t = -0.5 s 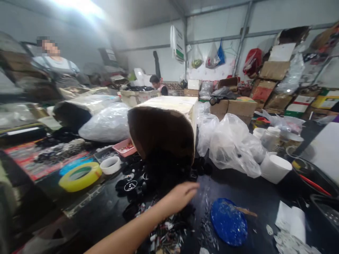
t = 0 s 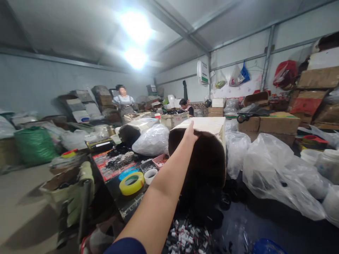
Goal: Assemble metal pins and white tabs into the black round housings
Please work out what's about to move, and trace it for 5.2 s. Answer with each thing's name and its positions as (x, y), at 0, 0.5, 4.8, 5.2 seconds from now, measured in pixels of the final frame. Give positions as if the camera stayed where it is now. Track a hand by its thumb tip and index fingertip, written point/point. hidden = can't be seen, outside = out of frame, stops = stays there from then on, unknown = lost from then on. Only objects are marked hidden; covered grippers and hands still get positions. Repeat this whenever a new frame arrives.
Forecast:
large cardboard box: (200, 147) (194, 148) (201, 139) (201, 139)
left hand: (195, 119)/(198, 120) (181, 149)/(183, 146) unknown

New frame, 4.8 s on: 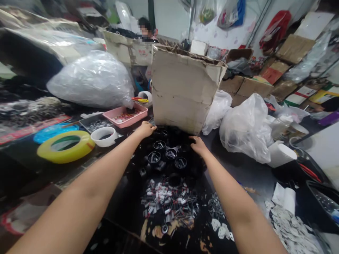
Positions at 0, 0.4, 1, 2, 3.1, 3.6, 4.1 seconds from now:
black round housing: hidden hidden hidden (158, 200) (177, 230) (173, 240) (172, 215)
bunch of small metal pins: hidden hidden hidden (201, 246) (196, 230) (193, 245) hidden
right hand: (188, 141)/(188, 137) (202, 154)/(200, 145) (207, 178)/(202, 164) outside/(185, 242) (188, 228)/(185, 227) (186, 247)/(181, 243) (189, 220)/(191, 221)

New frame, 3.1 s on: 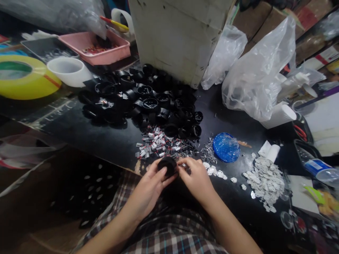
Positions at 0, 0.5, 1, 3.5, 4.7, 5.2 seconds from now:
black round housing: (167, 167) (164, 174) (162, 156) hidden (186, 174) (172, 172)
bunch of small metal pins: (186, 169) (182, 178) hidden (239, 155) hidden (206, 168)
left hand: (165, 166)/(168, 160) (163, 174)/(164, 167) (164, 156)/(164, 154) unknown
right hand: (178, 167)/(176, 166) (176, 179)/(171, 176) (180, 162)/(182, 163) (231, 149)/(230, 152) (196, 179)/(193, 174) (191, 170)/(188, 172)

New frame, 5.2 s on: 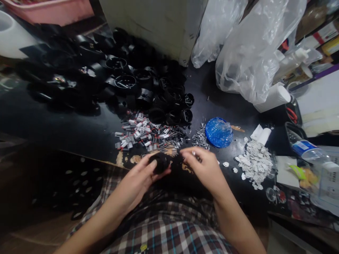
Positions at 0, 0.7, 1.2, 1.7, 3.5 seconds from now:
black round housing: (159, 162) (166, 151) (167, 155) (166, 162) (149, 155)
bunch of small metal pins: (197, 157) (188, 159) (196, 164) (193, 169) (187, 163)
left hand: (160, 164)/(165, 159) (167, 148)/(168, 145) (166, 152)/(170, 148) (166, 157)/(170, 152) (147, 157)/(149, 149)

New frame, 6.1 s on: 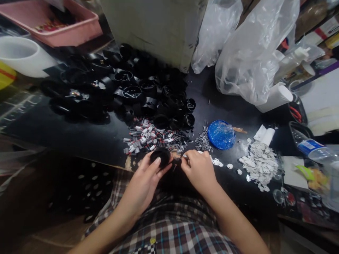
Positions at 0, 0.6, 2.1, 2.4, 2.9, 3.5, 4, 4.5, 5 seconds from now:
black round housing: (160, 158) (163, 159) (176, 154) (175, 157) (168, 156) (173, 159) (173, 163) (103, 183) hidden
white tab: hidden hidden (204, 160) (204, 160) (176, 163) (177, 164) (176, 166) (107, 186) hidden
bunch of small metal pins: (187, 161) (185, 163) (213, 163) (210, 160) (190, 167) hidden hidden hidden (181, 168)
left hand: (161, 157)/(163, 152) (165, 156)/(167, 152) (175, 156)/(177, 150) (174, 159)/(175, 153) (165, 159)/(170, 155) (172, 164)/(172, 157) (173, 165)/(172, 161) (103, 184)/(104, 175) (129, 117)/(127, 115)
right hand: (185, 158)/(185, 162) (178, 160)/(177, 161) (210, 162)/(206, 157) (207, 156)/(206, 159) (179, 165)/(179, 166) (181, 168)/(177, 168) (177, 172)/(175, 172) (164, 173)/(158, 160) (174, 169)/(169, 162)

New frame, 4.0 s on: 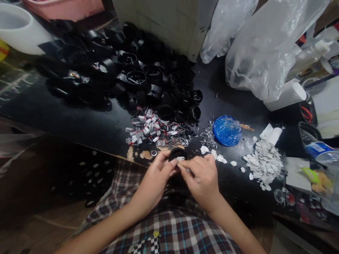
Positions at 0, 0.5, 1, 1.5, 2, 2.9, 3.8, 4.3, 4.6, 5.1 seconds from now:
black round housing: (177, 156) (105, 172) hidden hidden hidden hidden hidden hidden hidden hidden
white tab: (181, 159) (108, 174) hidden hidden hidden hidden hidden hidden hidden hidden
black round housing: hidden hidden (123, 109) (161, 149) (145, 131) (141, 139) (149, 142) (159, 152) (155, 142) (154, 137)
bunch of small metal pins: hidden hidden (186, 161) (178, 151) (176, 145) (173, 136) (173, 144) (182, 150) (181, 148) (181, 146)
left hand: (178, 158)/(176, 153) (104, 172)/(106, 163) (133, 105)/(130, 101) (154, 158)/(156, 143) (145, 131)/(143, 124) (143, 137)/(141, 130) (150, 142)/(151, 135) (158, 151)/(158, 144) (158, 142)/(157, 136) (155, 135)/(156, 133)
right hand: (181, 165)/(179, 166) (169, 166)/(164, 152) (179, 163)/(173, 154) (167, 151)/(166, 150) (167, 127)/(171, 127) (169, 132)/(170, 132) (167, 141)/(166, 139) (174, 147)/(171, 145) (185, 129)/(184, 128) (172, 146)/(174, 146)

